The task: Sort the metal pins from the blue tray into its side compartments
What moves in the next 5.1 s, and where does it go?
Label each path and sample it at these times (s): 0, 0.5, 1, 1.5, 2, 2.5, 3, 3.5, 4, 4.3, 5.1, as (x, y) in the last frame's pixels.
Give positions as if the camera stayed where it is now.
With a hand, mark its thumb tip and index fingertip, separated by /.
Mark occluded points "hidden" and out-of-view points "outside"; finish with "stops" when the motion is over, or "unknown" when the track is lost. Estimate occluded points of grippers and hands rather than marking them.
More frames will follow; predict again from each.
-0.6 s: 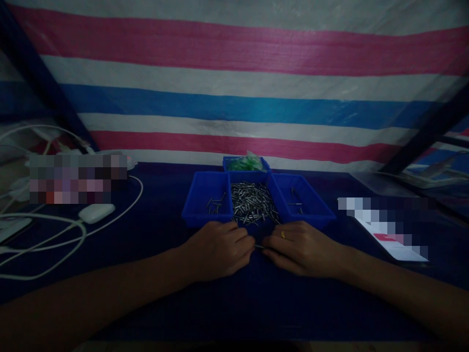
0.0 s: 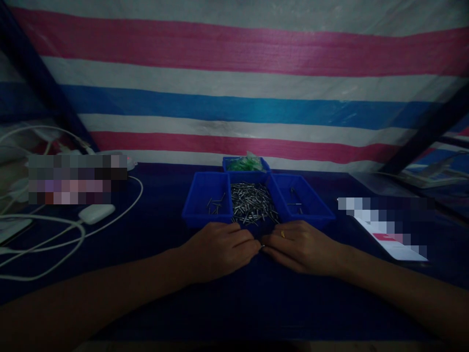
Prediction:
thin metal pin: (262, 245) (260, 258) (258, 247) (266, 259) (263, 252) (261, 253) hidden hidden hidden hidden hidden
left hand: (255, 252)/(254, 249) (252, 260)/(253, 255) (255, 253)/(248, 247) (261, 263)/(258, 255) (260, 260)/(260, 249) (255, 256)/(252, 252) (236, 222)/(234, 218) (240, 243)/(243, 238) (246, 259)/(240, 257) (246, 261)/(239, 258) (251, 253)/(241, 249)
right hand: (269, 249)/(267, 249) (266, 258)/(269, 254) (270, 251)/(268, 250) (267, 264)/(273, 270) (267, 255)/(264, 256) (273, 259)/(270, 257) (268, 238)/(257, 229) (270, 238)/(258, 229) (274, 237)/(259, 228) (275, 237)/(258, 228) (271, 241)/(268, 242)

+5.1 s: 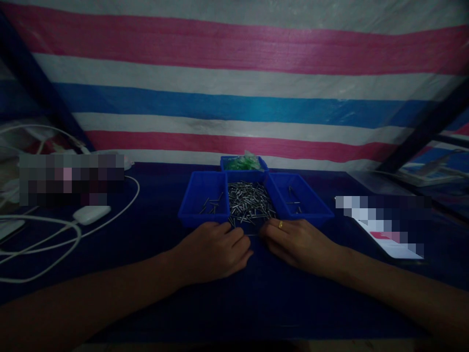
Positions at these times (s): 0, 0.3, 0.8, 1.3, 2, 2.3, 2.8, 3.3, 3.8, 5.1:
thin metal pin: (252, 235) (255, 240) (256, 238) (257, 245) (257, 249) (256, 250) (256, 253) (254, 245) (255, 243) (258, 249)
left hand: (248, 252)/(238, 249) (247, 247)/(238, 247) (242, 244)/(237, 246) (249, 250)/(245, 249) (251, 254)/(248, 252) (249, 272)/(248, 262) (247, 253)/(242, 252) (247, 249)/(240, 248) (245, 247)/(239, 246) (252, 253)/(234, 255)
right hand: (269, 241)/(266, 242) (269, 247)/(266, 249) (265, 241)/(265, 241) (264, 247)/(266, 248) (263, 252)/(267, 252) (264, 254)/(269, 255) (264, 257)/(269, 254) (266, 251)/(268, 254) (268, 249)/(273, 253) (268, 254)/(274, 255)

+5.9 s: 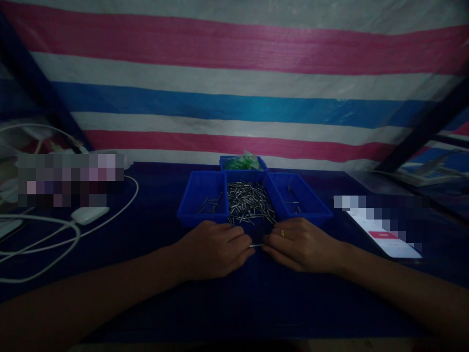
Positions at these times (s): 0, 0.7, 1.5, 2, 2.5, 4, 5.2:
left hand: (251, 251)/(242, 248) (248, 261)/(257, 258) (248, 249)/(240, 253) (240, 246)/(234, 250) (243, 247)/(236, 249) (241, 245)/(235, 246) (241, 244)/(236, 245)

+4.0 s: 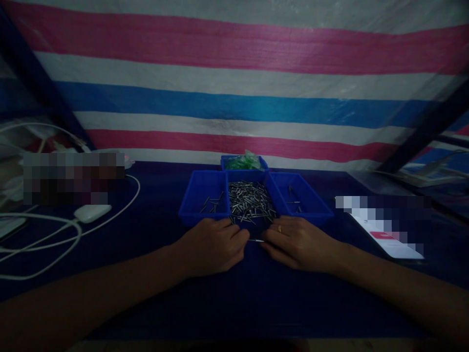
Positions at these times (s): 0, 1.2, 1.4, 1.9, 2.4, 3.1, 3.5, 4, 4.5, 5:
left hand: (242, 244)/(236, 245) (242, 243)/(236, 245) (242, 243)/(237, 244) (242, 244)/(237, 245) (242, 243)/(237, 244) (242, 243)/(237, 244) (242, 243)/(237, 244) (244, 246)/(238, 247) (252, 253)/(251, 247) (251, 259)/(252, 257)
right hand: (266, 246)/(273, 248) (266, 245)/(272, 247) (266, 245)/(272, 247) (266, 246)/(272, 247) (266, 246)/(272, 248) (266, 246)/(272, 248) (266, 245)/(272, 247) (266, 246)/(272, 247) (265, 248)/(268, 248) (264, 254)/(263, 251)

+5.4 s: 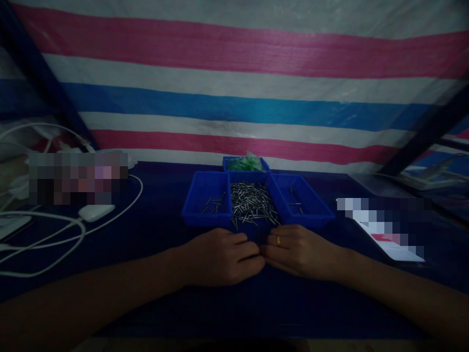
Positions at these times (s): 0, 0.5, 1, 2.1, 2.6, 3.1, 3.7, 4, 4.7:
left hand: (254, 262)/(255, 262) (258, 269)/(258, 267) (253, 255)/(246, 253) (247, 251)/(238, 251) (244, 250)/(239, 251) (247, 248)/(239, 249) stops
right hand: (265, 257)/(273, 260) (265, 261)/(273, 261) (266, 255)/(269, 254) (268, 249)/(275, 252) (268, 249)/(273, 250) stops

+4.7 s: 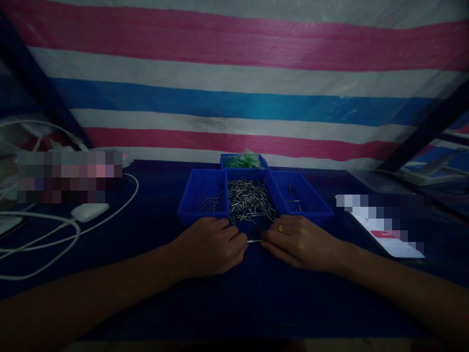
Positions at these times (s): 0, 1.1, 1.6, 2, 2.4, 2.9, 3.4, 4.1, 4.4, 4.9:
left hand: (245, 246)/(234, 248) (243, 246)/(233, 247) (244, 246)/(233, 247) (244, 246)/(233, 247) (245, 247)/(233, 248) (242, 244)/(233, 248) (243, 244)/(234, 245) (243, 242)/(234, 244) (242, 243)/(234, 244) (243, 240)/(238, 239)

